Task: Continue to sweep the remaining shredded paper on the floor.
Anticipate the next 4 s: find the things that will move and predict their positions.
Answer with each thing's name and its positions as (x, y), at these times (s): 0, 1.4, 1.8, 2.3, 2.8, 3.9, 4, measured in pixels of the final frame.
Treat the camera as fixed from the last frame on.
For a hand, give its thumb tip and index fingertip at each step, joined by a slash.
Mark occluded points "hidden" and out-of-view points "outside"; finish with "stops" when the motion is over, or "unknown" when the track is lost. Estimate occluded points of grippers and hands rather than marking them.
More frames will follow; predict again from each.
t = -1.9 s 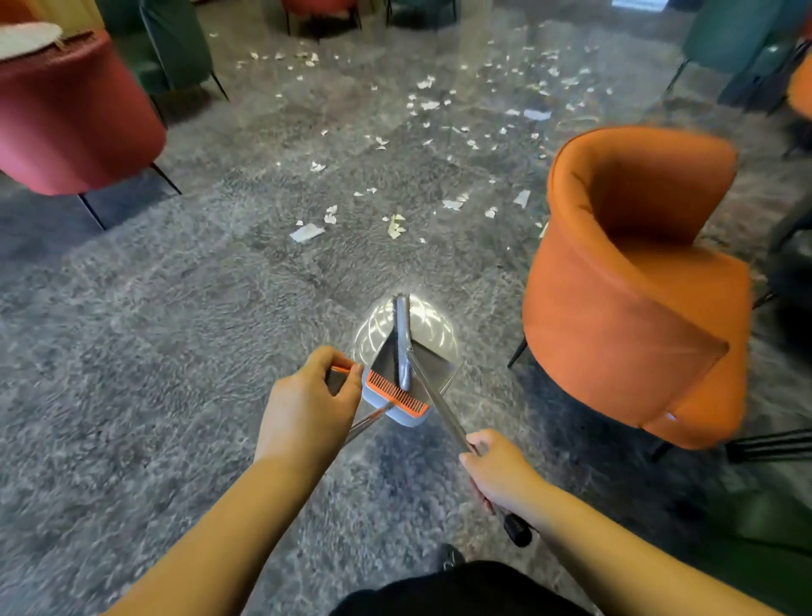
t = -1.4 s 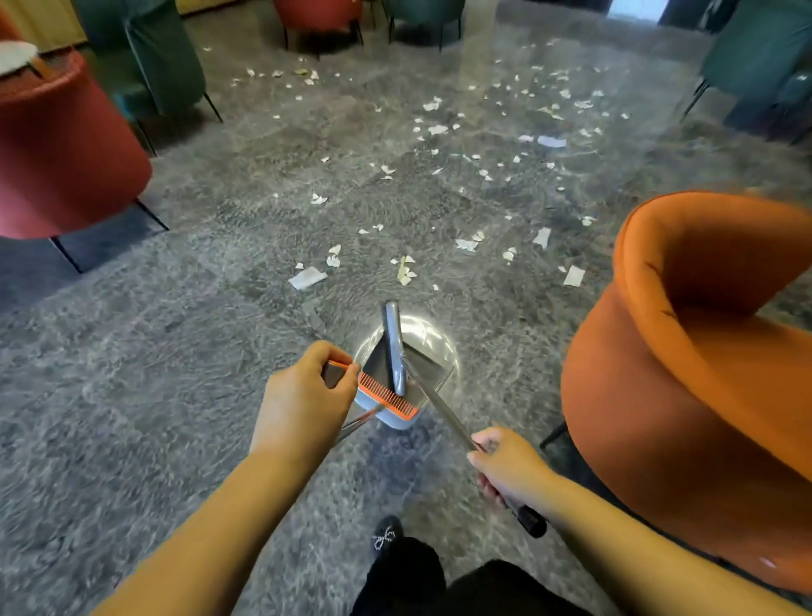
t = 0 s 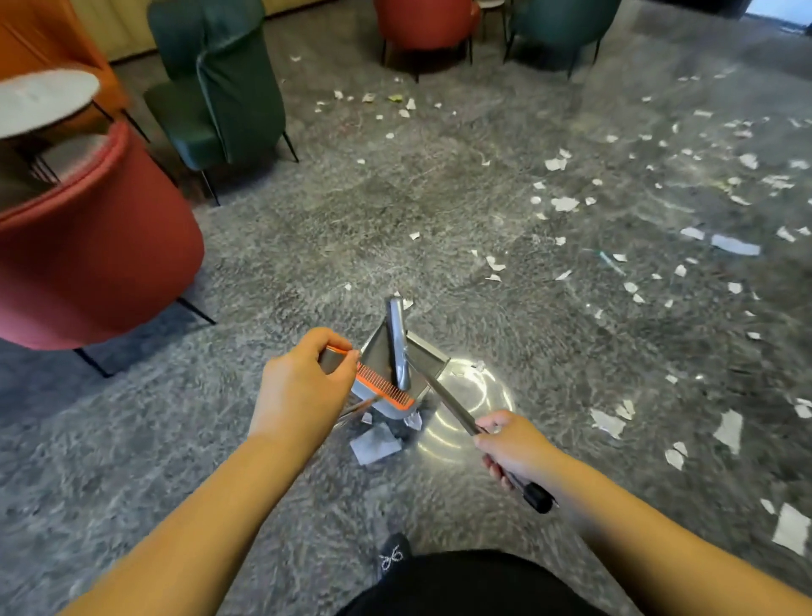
gray and orange long-handled dustpan: (384, 382) (376, 35) (370, 8) outside outside outside outside
gray broom with metal handle: (434, 385) (402, 89) (393, 53) (368, 22) outside outside outside
left hand: (353, 352)/(348, 358) (359, 26)/(357, 26) (355, 1)/(353, 0) outside outside outside outside
right hand: (476, 437)/(474, 425) (422, 101)/(421, 108) (411, 62)/(410, 66) (383, 25)/(383, 30) outside/(351, 3) outside outside

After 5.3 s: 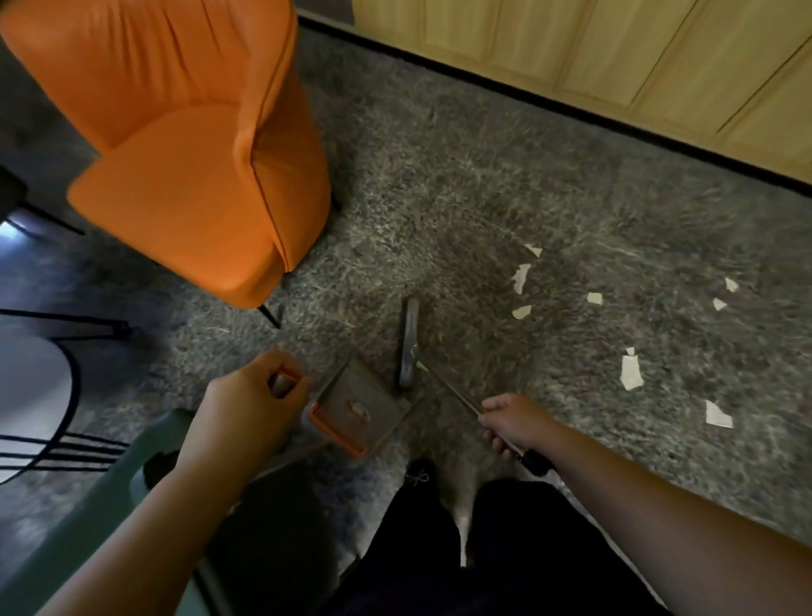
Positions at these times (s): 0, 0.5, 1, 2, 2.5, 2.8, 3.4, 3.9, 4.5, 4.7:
gray and orange long-handled dustpan: (355, 410) (430, 359) (600, 300) (577, 152) (521, 104) (539, 114) (667, 165) (760, 200) (763, 211) (776, 209)
gray broom with metal handle: (438, 378) (493, 343) (641, 332) (618, 227) (559, 188) (580, 205) (688, 274) (755, 314) (783, 304) outside
bunch of white paper scraps: (631, 370) (631, 370) (631, 370) (631, 370) (631, 370) (631, 370) (684, 296) (728, 332) (748, 331) (748, 331)
left hand: (305, 381)/(301, 373) (394, 329)/(389, 324) (557, 275)/(557, 279) (526, 109)/(529, 103) (489, 70)/(489, 63) (512, 78)/(512, 71) (646, 125)/(648, 119) (741, 151)/(744, 148) (755, 152)/(755, 148) (775, 147)/(778, 142)
right hand: (480, 418)/(479, 403) (542, 379)/(537, 371) (693, 382)/(676, 375) (645, 270)/(640, 269) (576, 215)/(574, 219) (600, 239)/(597, 240) (706, 322)/(692, 323) (742, 353)/(739, 347) (761, 341)/(755, 336) (787, 352)/(784, 349)

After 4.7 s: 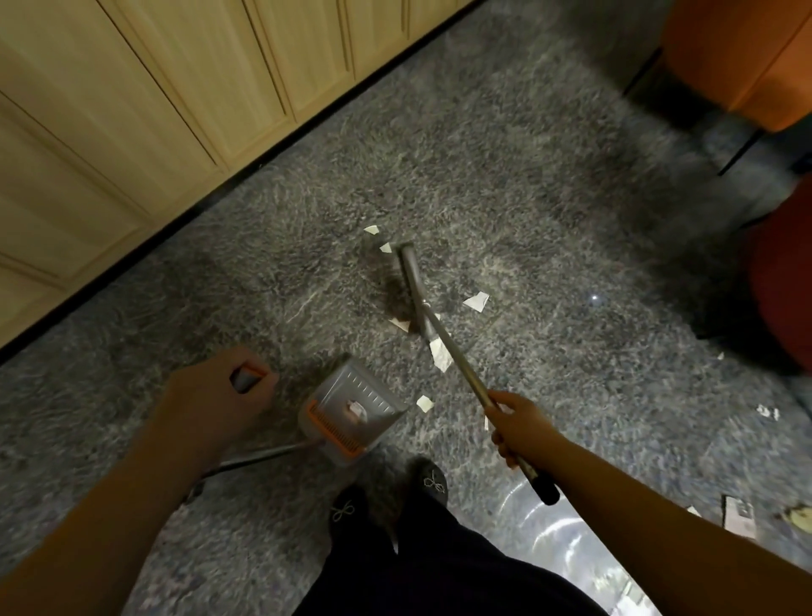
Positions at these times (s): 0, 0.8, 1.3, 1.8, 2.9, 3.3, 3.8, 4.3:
gray and orange long-handled dustpan: (350, 411) (350, 346) (324, 355) (302, 394) (240, 476) (216, 434) (251, 344) (267, 308)
gray broom with metal handle: (450, 348) (500, 324) (419, 375) (403, 405) (356, 453) (373, 383) (385, 322) (357, 316)
bunch of white paper scraps: (440, 352) (440, 352) (382, 349) (337, 365) (293, 437) (272, 402) (288, 342) (297, 318)
left hand: (273, 377)/(269, 383) (318, 300)/(310, 299) (317, 300)/(304, 303) (291, 335)/(276, 335) (233, 406)/(214, 411) (179, 362)/(160, 368) (244, 270)/(228, 277) (237, 248)/(222, 253)
right hand: (487, 405)/(480, 393) (523, 364)/(524, 373) (453, 422)/(456, 420) (438, 457)/(441, 448) (398, 508)/(392, 510) (410, 435)/(404, 435) (413, 353)/(413, 361) (403, 345)/(403, 340)

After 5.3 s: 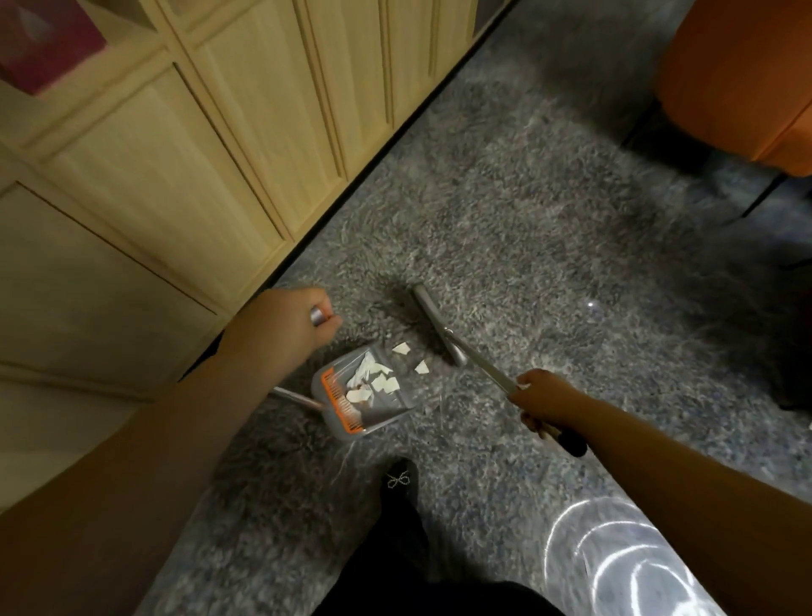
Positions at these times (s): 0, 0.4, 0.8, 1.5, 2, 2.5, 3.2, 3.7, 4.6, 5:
gray and orange long-handled dustpan: (358, 394) (333, 361) (343, 369) (583, 439) (633, 457) (624, 452) (687, 505) outside outside outside
gray broom with metal handle: (475, 357) (417, 351) (430, 373) (673, 440) (731, 470) (660, 472) (742, 571) outside outside outside
bunch of white paper scraps: (369, 380) (345, 349) (353, 359) (595, 431) (643, 451) (636, 446) (697, 510) outside outside outside
left hand: (338, 319)/(323, 325) (322, 288)/(305, 293) (331, 306)/(312, 310) (561, 371)/(548, 372) (640, 363)/(627, 362) (634, 381)/(621, 378) (688, 444)/(689, 436) outside outside outside
right hand: (510, 396)/(516, 394) (462, 388)/(465, 394) (489, 418)/(486, 410) (730, 514)/(723, 508) (773, 532)/(768, 540) (718, 543)/(704, 536) outside outside outside outside

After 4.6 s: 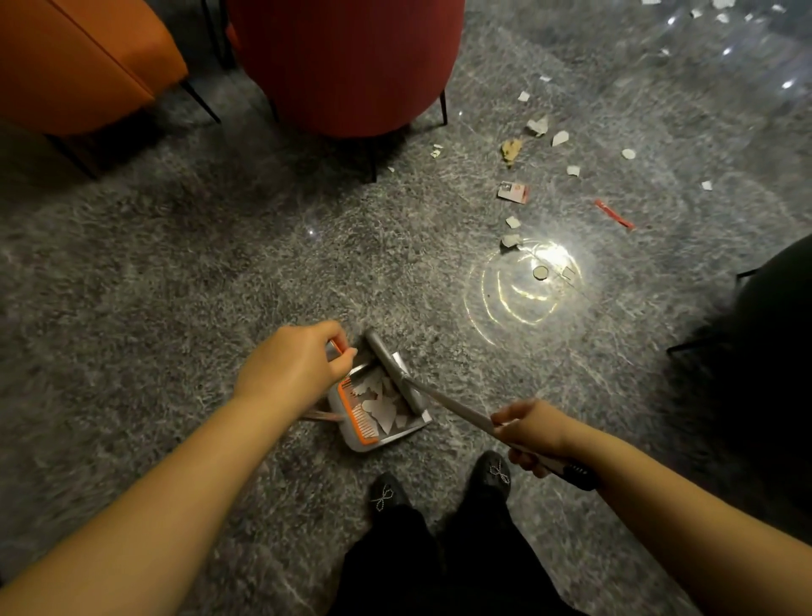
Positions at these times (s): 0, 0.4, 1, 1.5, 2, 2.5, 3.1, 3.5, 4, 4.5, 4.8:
gray and orange long-handled dustpan: (374, 406) (375, 389) (466, 253) (466, 127) (432, 52) outside outside outside (499, 28) (562, 40) (584, 45)
gray broom with metal handle: (441, 400) (469, 357) (549, 257) (529, 137) (463, 69) (434, 33) (472, 30) (518, 64) (575, 103) (630, 74) (657, 89)
bunch of white paper scraps: (381, 403) (381, 386) (471, 249) (469, 123) (435, 49) outside outside outside (502, 26) (565, 39) (585, 44)
small red and white card: (513, 192) (513, 192) (513, 192) (513, 192) (513, 192) (513, 192) (513, 192) (513, 192) (569, 165) (608, 92) (651, 14)
left hand: (354, 348)/(335, 354) (344, 340)/(327, 348) (417, 210)/(406, 213) (414, 92)/(406, 95) (392, 27)/(383, 28) outside outside outside (476, 2)/(466, 1) (543, 8)/(536, 4) (583, 16)/(577, 11)
right hand: (496, 431)/(490, 421) (515, 403)/(514, 396) (588, 295)/(583, 291) (571, 162)/(566, 163) (499, 82)/(495, 86) (465, 36)/(462, 36) (503, 39)/(501, 34) (547, 79)/(540, 79) (602, 126)/(595, 119) (655, 104)/(653, 106) (684, 113)/(683, 117)

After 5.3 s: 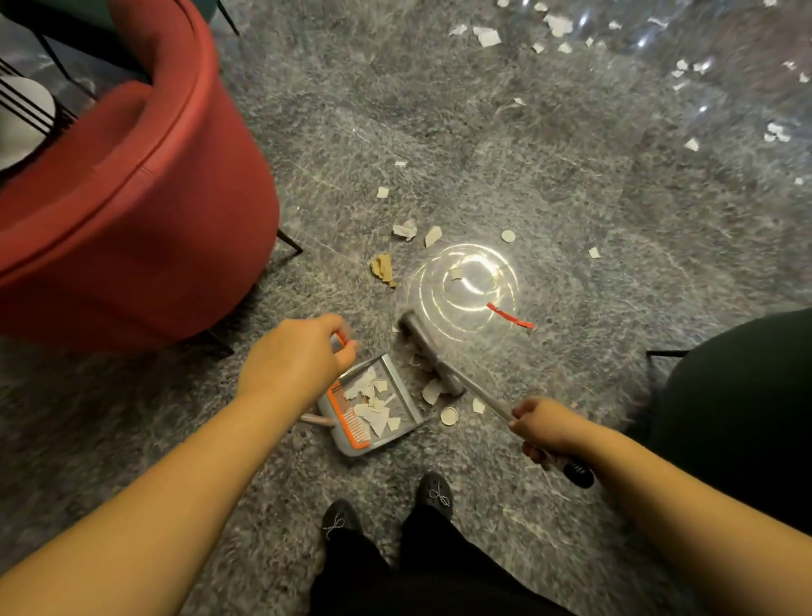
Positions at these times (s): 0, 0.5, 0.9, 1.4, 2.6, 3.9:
gray and orange long-handled dustpan: (367, 408) (370, 422) (380, 445) (397, 480) (265, 500) (226, 464)
gray broom with metal handle: (466, 382) (437, 419) (492, 427) (538, 457) (405, 430) (368, 398)
bunch of white paper scraps: (372, 405) (373, 422) (385, 451) (401, 492) (270, 508) (234, 466)
small red and white card: (415, 379) (397, 405) (383, 427) (408, 463) (251, 491) (204, 457)
left hand: (355, 338)/(339, 345) (355, 353)/(339, 363) (336, 384)/(324, 391) (375, 416)/(362, 419) (231, 438)/(211, 450) (173, 393)/(153, 408)
right hand: (514, 426)/(514, 424) (492, 455)/(491, 448) (538, 479)/(539, 477) (565, 514)/(571, 523) (456, 485)/(460, 474) (403, 437)/(406, 428)

